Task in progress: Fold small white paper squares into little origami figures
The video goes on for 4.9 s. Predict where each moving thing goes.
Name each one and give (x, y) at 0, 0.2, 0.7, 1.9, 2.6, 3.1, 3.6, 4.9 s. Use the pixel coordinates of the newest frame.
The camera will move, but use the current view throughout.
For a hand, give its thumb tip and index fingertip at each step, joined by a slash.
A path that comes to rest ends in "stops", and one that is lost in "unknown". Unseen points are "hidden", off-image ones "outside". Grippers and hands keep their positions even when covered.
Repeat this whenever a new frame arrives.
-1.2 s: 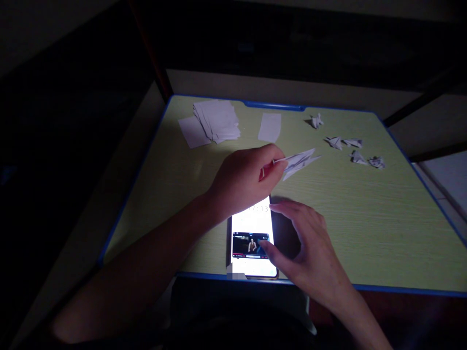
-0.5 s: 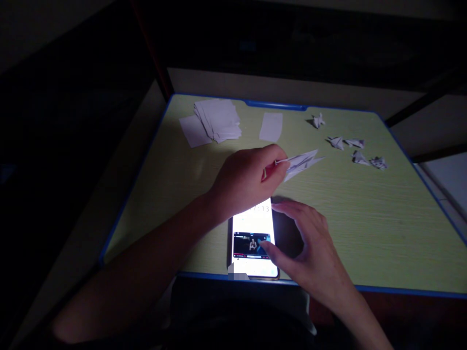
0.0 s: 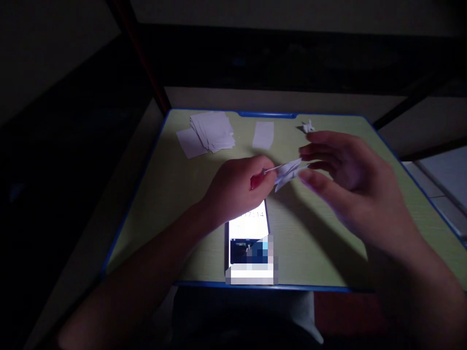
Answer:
partly folded white origami paper: (287, 173) (279, 173) (279, 177) (283, 175) (279, 182) (280, 188) (279, 189) (278, 179)
left hand: (272, 175)/(269, 181) (268, 174)/(263, 177) (277, 189)/(272, 175) (273, 177)/(268, 182) (271, 174)/(268, 178) (269, 179)/(266, 185) (268, 178)/(263, 186) (269, 175)/(265, 171)

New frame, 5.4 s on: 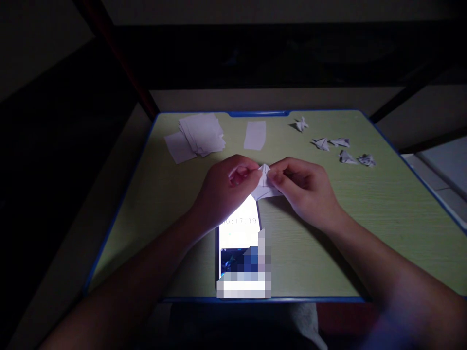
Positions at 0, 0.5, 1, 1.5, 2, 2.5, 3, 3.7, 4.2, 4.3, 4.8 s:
partly folded white origami paper: (265, 183) (265, 188) (259, 181) (263, 166) (264, 169) (238, 175) (241, 177) (230, 167) (231, 168) (234, 167) (248, 172)
left hand: (258, 178)/(258, 176) (260, 180)/(253, 192) (251, 168)/(246, 185) (251, 167)/(251, 170) (246, 156)/(251, 158) (220, 155)/(217, 149) (242, 176)/(231, 170) (231, 174)/(227, 166) (233, 172)/(219, 165) (233, 176)/(220, 167) (240, 175)/(241, 166)
right hand: (268, 176)/(268, 184) (264, 184)/(266, 189) (269, 178)/(264, 181) (265, 173)/(272, 180) (269, 176)/(270, 165) (274, 174)/(271, 152) (267, 179)/(261, 168) (267, 177)/(262, 173) (267, 177)/(262, 174) (267, 177)/(262, 174) (266, 176)/(263, 163)

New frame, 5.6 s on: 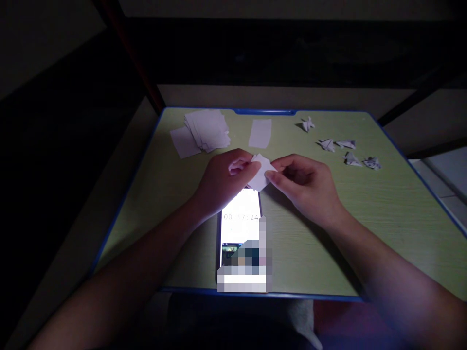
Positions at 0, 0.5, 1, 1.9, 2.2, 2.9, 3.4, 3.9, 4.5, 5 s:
partly folded white origami paper: (260, 172) (261, 169) (261, 164) (270, 176) (271, 175) (273, 184) (271, 178) (265, 189) (269, 179) (271, 176)
left hand: (259, 169)/(256, 175) (256, 166)/(252, 180) (261, 169)/(264, 170) (269, 174)/(265, 185) (269, 174)/(266, 186) (276, 166)/(275, 178) (272, 173)/(275, 174) (274, 173)/(276, 180) (274, 173)/(278, 171) (275, 175)/(277, 172)
right hand: (267, 175)/(269, 175) (268, 176)/(277, 174) (275, 182)/(277, 182) (277, 176)/(269, 157) (275, 177)/(268, 159) (274, 180)/(273, 172) (280, 175)/(284, 168) (276, 183)/(277, 178) (280, 174)/(284, 171) (283, 170)/(284, 171)

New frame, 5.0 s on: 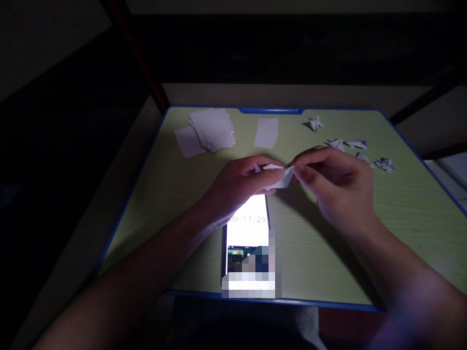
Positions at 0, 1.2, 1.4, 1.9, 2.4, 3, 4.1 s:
partly folded white origami paper: (279, 177) (279, 186) (278, 186) (279, 186) (282, 188) (279, 186) (287, 175)
right hand: (292, 171)/(293, 171) (286, 172)/(283, 174) (287, 173)/(283, 174) (287, 173)/(283, 174) (288, 174)/(288, 173) (282, 173)/(287, 174) (299, 156)/(297, 163)

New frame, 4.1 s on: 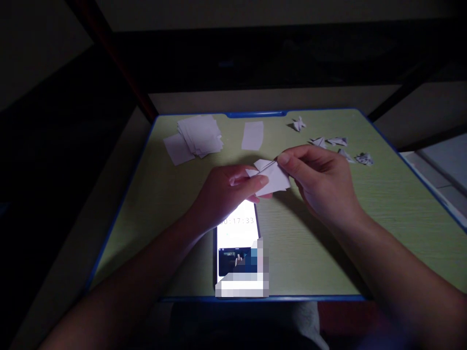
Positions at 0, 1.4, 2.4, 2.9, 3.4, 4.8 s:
left hand: (271, 183)/(272, 183) (268, 177)/(263, 193) (274, 182)/(268, 198) (270, 181)/(269, 194) (272, 189)/(274, 189) (261, 178)/(264, 179)
right hand: (279, 159)/(279, 165) (269, 173)/(271, 173) (284, 163)/(287, 168) (272, 172)/(274, 177) (272, 175)/(276, 180) (253, 198)/(261, 186)

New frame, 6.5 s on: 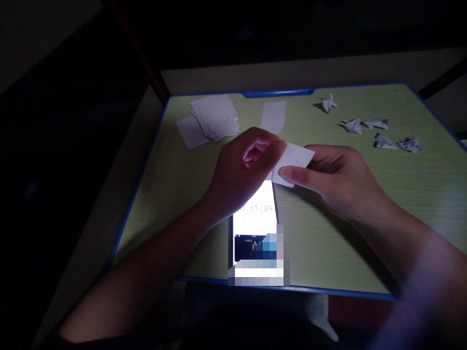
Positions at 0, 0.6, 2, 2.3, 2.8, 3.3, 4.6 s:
partly folded white origami paper: (293, 162) (304, 146) (287, 161) (284, 165) (287, 172) (285, 173) (279, 170)
left hand: (282, 149)/(280, 155) (286, 163)/(280, 177) (276, 154)/(277, 154) (273, 152)/(275, 159) (277, 158)/(277, 168) (278, 160)/(280, 165) (275, 159)/(280, 160)
right hand: (281, 178)/(281, 170) (293, 157)/(298, 164) (290, 163)/(304, 161) (284, 171)/(299, 173) (284, 171)/(296, 169) (286, 172)/(292, 167) (287, 172)/(283, 167)

